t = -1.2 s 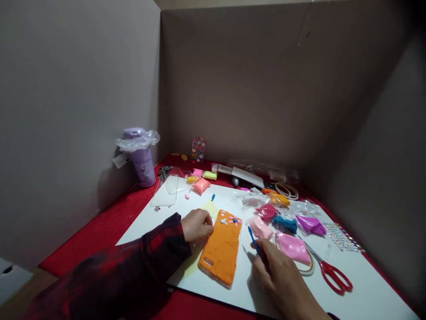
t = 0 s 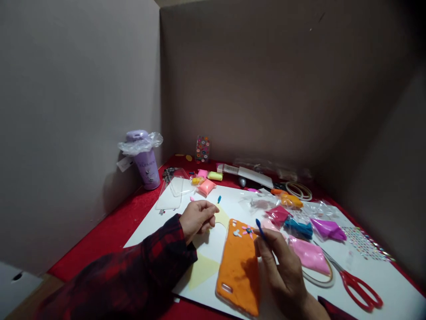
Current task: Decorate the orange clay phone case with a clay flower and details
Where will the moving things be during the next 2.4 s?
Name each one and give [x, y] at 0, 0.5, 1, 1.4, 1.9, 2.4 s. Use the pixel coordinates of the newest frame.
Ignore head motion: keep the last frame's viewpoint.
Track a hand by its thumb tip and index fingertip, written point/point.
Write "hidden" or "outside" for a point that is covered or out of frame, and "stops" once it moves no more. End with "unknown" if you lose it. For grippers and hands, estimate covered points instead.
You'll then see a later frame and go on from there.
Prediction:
blue plastic sculpting tool: [265, 238] [276, 241] [269, 264] [251, 278] [257, 276] [255, 281]
tiny white clay piece: hidden hidden [228, 239] [240, 264] hidden hidden
left hand: [220, 207]/[218, 212] [222, 206]/[225, 210] [230, 248]/[242, 226] [248, 270]/[253, 238] [250, 257]/[246, 261] [250, 262]/[245, 265]
right hand: [263, 242]/[259, 230] [270, 245]/[266, 234] [265, 260]/[251, 246] [249, 275]/[239, 259] [259, 271]/[249, 266] [257, 273]/[246, 266]

